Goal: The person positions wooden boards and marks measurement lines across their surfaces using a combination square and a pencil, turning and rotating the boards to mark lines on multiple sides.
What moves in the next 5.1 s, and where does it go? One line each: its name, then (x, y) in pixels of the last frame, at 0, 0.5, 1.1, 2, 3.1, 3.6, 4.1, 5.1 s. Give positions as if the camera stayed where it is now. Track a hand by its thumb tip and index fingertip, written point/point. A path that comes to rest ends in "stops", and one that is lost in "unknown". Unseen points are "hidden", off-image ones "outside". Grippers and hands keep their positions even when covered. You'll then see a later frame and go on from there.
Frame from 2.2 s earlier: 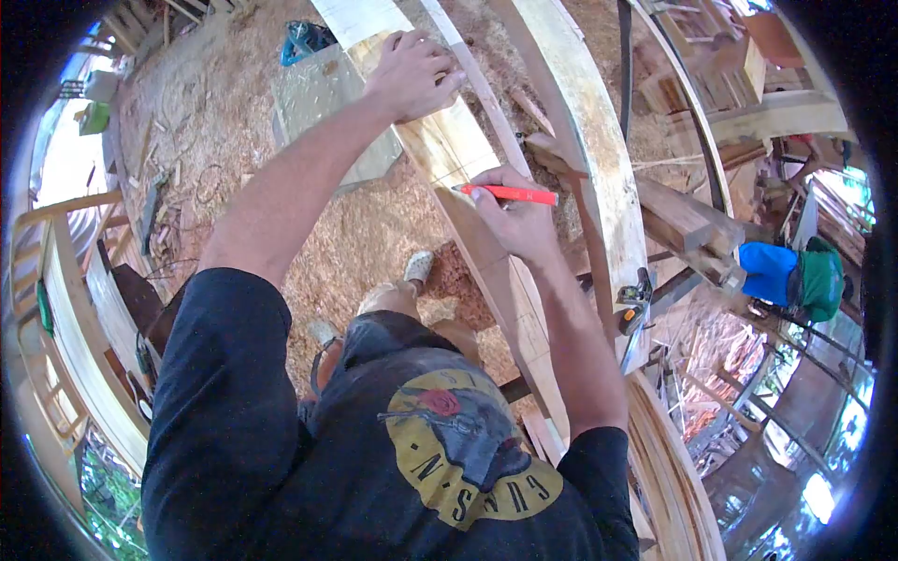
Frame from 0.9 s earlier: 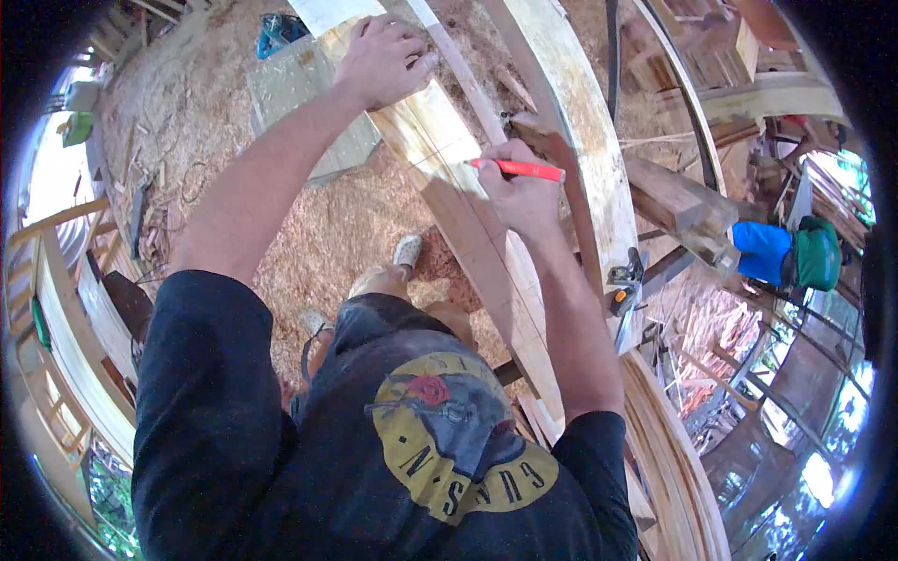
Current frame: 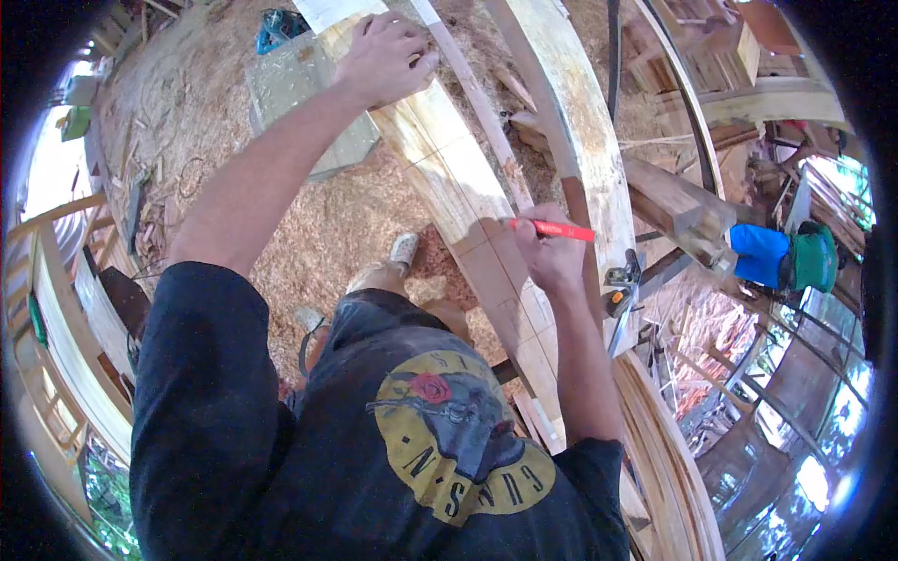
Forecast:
red carpenter pencil: (550, 229) (555, 222) (534, 170) (522, 202) (653, 293) (619, 367) (621, 334) (530, 369)
metal combination square: (626, 297) (626, 297) (626, 297) (626, 297) hidden (643, 314) (638, 300) (564, 276)
left hand: (431, 55)/(417, 46) (430, 55)/(417, 47) (432, 55)/(420, 46) (432, 56)/(419, 46) (431, 57)/(420, 48) (470, 81)/(472, 57) (386, 325)/(374, 313) (427, 164)/(441, 145)
right hand: (520, 220)/(521, 218) (517, 209)/(517, 208) (505, 174)/(504, 167) (486, 212)/(489, 207) (638, 285)/(631, 283) (617, 368)/(623, 363) (615, 340)/(623, 333) (508, 369)/(521, 355)

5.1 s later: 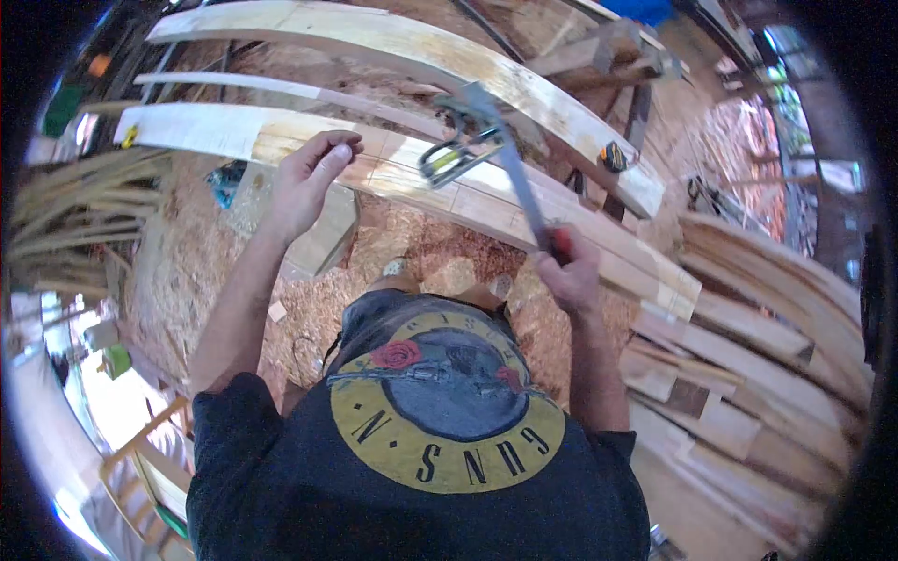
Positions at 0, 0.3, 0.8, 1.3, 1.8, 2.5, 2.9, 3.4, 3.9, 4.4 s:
red carpenter pencil: (558, 243) (542, 293) (538, 331) (516, 329) (521, 323) (627, 200) (591, 122) (561, 106) (562, 100) (647, 164)
metal combination square: (497, 147) (538, 200) (570, 253) (544, 248) (550, 242) (609, 131) (552, 82) (517, 79) (518, 78) (530, 90)
wooden board with orange-stained face: (477, 208) (477, 208) (477, 208) (477, 208) (477, 208) (473, 228) (463, 258) (450, 273) (452, 273) (458, 263)
wooden board with orange-stained face: (487, 181) (487, 181) (487, 181) (487, 181) (487, 181) (486, 197) (472, 212) (461, 216) (461, 214) (471, 215)
left hand: (349, 155)/(354, 143) (371, 191)/(386, 139) (372, 191)/(412, 135) (384, 170)/(388, 149) (389, 139)/(390, 115) (306, 102)/(288, 98) (301, 106)/(292, 105) stops
right hand: (541, 255)/(543, 238) (518, 292)/(525, 282) (514, 327)/(522, 317) (493, 326)/(501, 317) (501, 320)/(506, 313) (612, 199)/(622, 203) (585, 129)/(591, 125) (560, 117)/(565, 109) (561, 111)/(568, 101) (634, 160)/(630, 156)

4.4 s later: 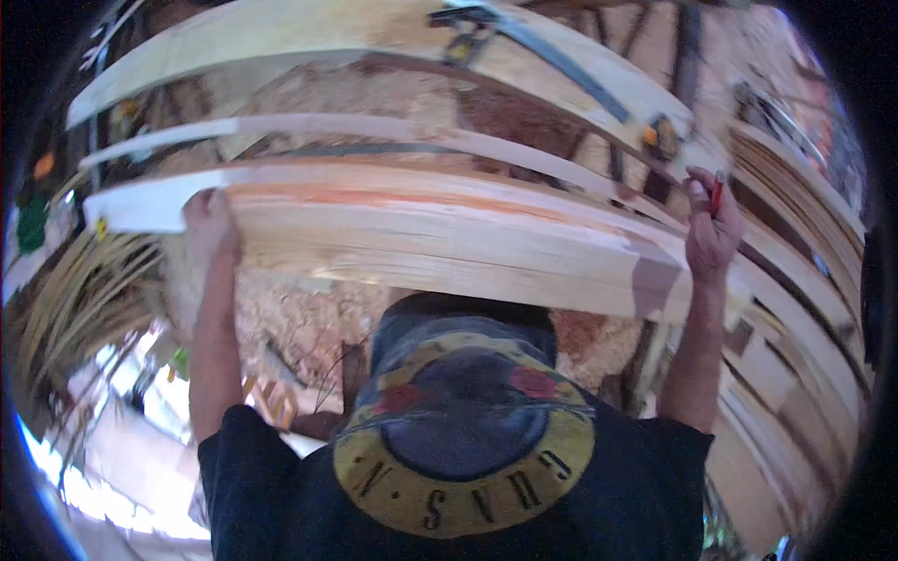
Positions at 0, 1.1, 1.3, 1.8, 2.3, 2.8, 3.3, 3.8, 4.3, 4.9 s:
red carpenter pencil: (716, 194) (669, 332) (654, 347) (654, 338) (656, 343) (657, 344) (675, 320) (685, 311) (681, 312) (600, 279)
wooden board with orange-stained face: (470, 278) (465, 217) (469, 235) (470, 236) (479, 234) (480, 230) (474, 167) (526, 163) (517, 145) (488, 172)
wooden board with orange-stained face: (474, 229) (457, 189) (457, 189) (457, 189) (457, 189) (457, 189) (457, 189) (457, 189) (457, 189) (436, 197)
left hand: (217, 194)/(210, 192) (212, 249)/(211, 235) (215, 264)/(214, 252) (234, 246)/(210, 248) (406, 349)/(402, 298) (259, 291)/(242, 264) (243, 278)/(196, 252) (293, 244)/(310, 223) (261, 269)/(257, 246) (220, 223)/(203, 191)
right hand: (697, 184)/(692, 171) (664, 319)/(648, 307) (661, 329)/(647, 328) (649, 313)/(638, 322) (651, 316)/(639, 329) (653, 317)/(639, 331) (672, 304)/(651, 295) (676, 294)/(658, 286) (672, 298)/(655, 294) (575, 281)/(603, 260)

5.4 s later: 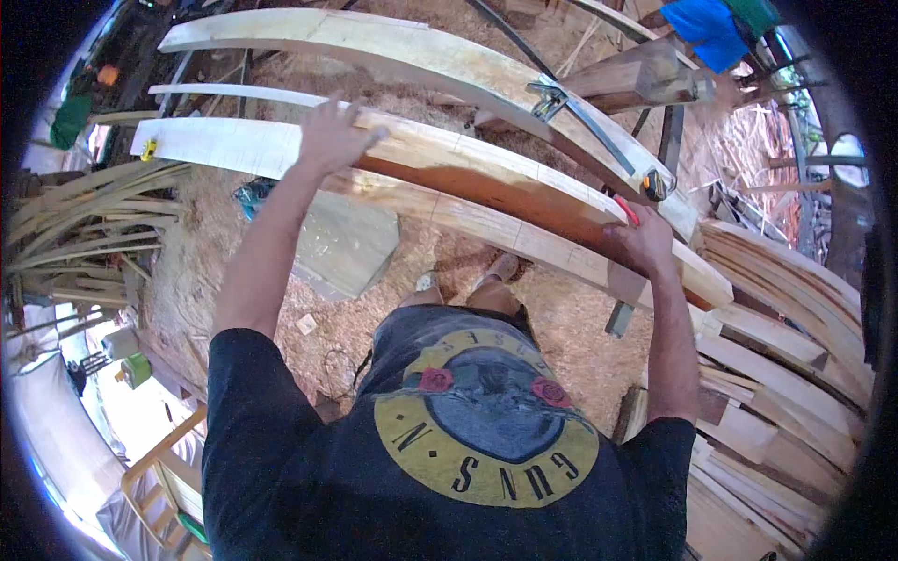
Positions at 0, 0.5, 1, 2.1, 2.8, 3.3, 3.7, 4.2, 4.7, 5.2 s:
red carpenter pencil: (626, 210) (628, 206) (627, 207) (628, 206) (629, 220) (629, 229) (626, 233) (628, 237) (632, 239) (716, 364)
wooden board with orange-stained face: (508, 233) (508, 233) (508, 233) (508, 233) (508, 233) (508, 233) (508, 233) (548, 244) (543, 246) (572, 255)
wooden board with orange-stained face: (522, 187) (531, 189) (544, 198) (553, 207) (538, 200) (534, 208) (534, 212) (533, 213) (529, 212) (526, 223)
left hand: (384, 134)/(359, 97) (410, 162)/(421, 115) (401, 160)/(420, 118) (400, 159)/(417, 120) (418, 169)/(416, 122) (407, 226)/(411, 131) (402, 218)/(414, 139) (403, 213)/(418, 147) (402, 212)/(417, 146) (342, 168)/(313, 141)
right hand: (607, 228)/(627, 205) (610, 230)/(631, 211) (611, 234)/(633, 214) (611, 233)/(634, 222) (620, 228)/(631, 219) (615, 240)/(628, 234) (612, 247)/(625, 237) (612, 246)/(628, 239) (617, 244)/(632, 234) (702, 351)/(707, 344)

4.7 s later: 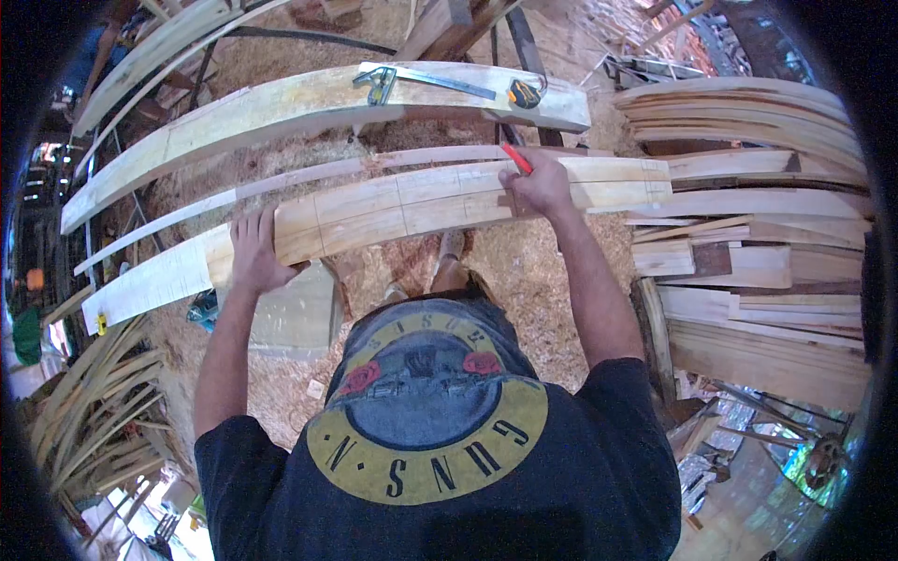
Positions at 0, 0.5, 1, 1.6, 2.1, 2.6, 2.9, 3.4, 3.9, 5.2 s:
red carpenter pencil: (516, 158) (683, 223) (685, 207) (687, 217) (678, 211) (682, 206) (682, 210) (681, 210) (698, 222) (673, 130)
wooden board with orange-stained face: (435, 216) (450, 214) (457, 219) (452, 251) (442, 273) (438, 262) (438, 263) (437, 259) (465, 266) (454, 169)
left hand: (300, 263)/(275, 203) (235, 257)/(204, 249) (217, 257)/(216, 263) (224, 280)/(220, 281) (294, 276)/(273, 257) (350, 288)/(333, 248) (349, 289)/(333, 244) (208, 287)/(218, 289) (202, 318)/(205, 316) (208, 186)/(205, 208)
right hand: (504, 172)/(515, 153) (662, 218)/(663, 210) (671, 203)/(671, 201) (669, 206)/(665, 209) (665, 202)/(662, 222) (667, 204)/(667, 219) (667, 205)/(666, 220) (667, 204)/(669, 222) (681, 208)/(686, 226) (662, 128)/(677, 151)

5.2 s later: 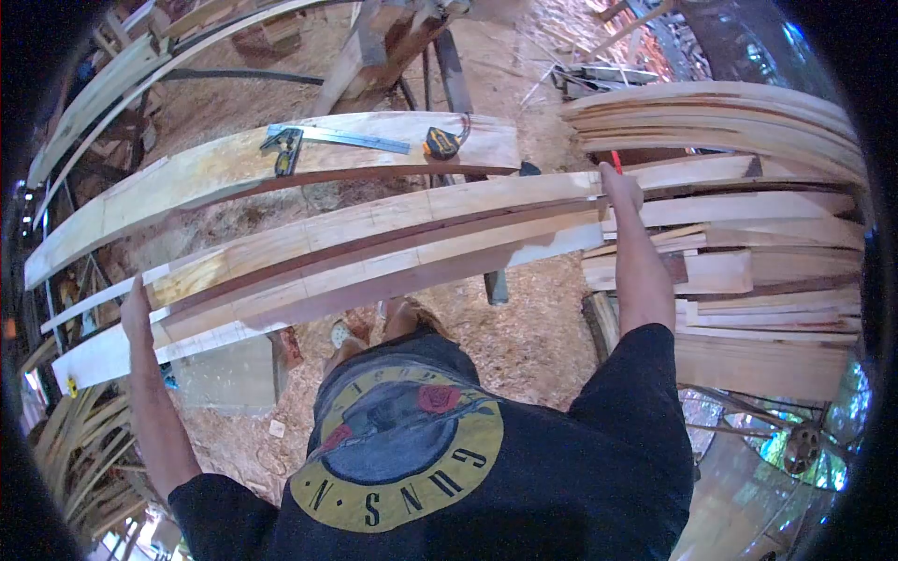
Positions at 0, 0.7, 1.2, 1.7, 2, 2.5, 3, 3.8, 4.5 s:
red carpenter pencil: (616, 163) (607, 170) (603, 171) (600, 172) (599, 172) (599, 173) (599, 170) (600, 172) (605, 189)
wooden board with orange-stained face: (379, 220) (369, 232) (364, 236) (371, 233) (371, 229) (373, 230) (372, 230) (363, 238) (361, 257)
wooden board with orange-stained face: (389, 264) (379, 265) (376, 267) (377, 268) (376, 263) (375, 266) (374, 264) (372, 268) (374, 285)
left hand: (139, 275)/(142, 291) (150, 285)/(148, 300) (142, 290)/(144, 308) (145, 290)/(145, 309) (144, 291)/(143, 310) (141, 294)/(140, 308) (141, 291)/(142, 307) (143, 295)/(143, 311) (148, 299)/(147, 319)
right hand: (601, 164)/(620, 185) (591, 170)/(613, 189) (591, 171)/(608, 193) (589, 170)/(607, 192) (592, 172)/(608, 191) (591, 173)/(606, 192) (593, 172)/(606, 191) (593, 173)/(605, 194) (599, 192)/(611, 212)

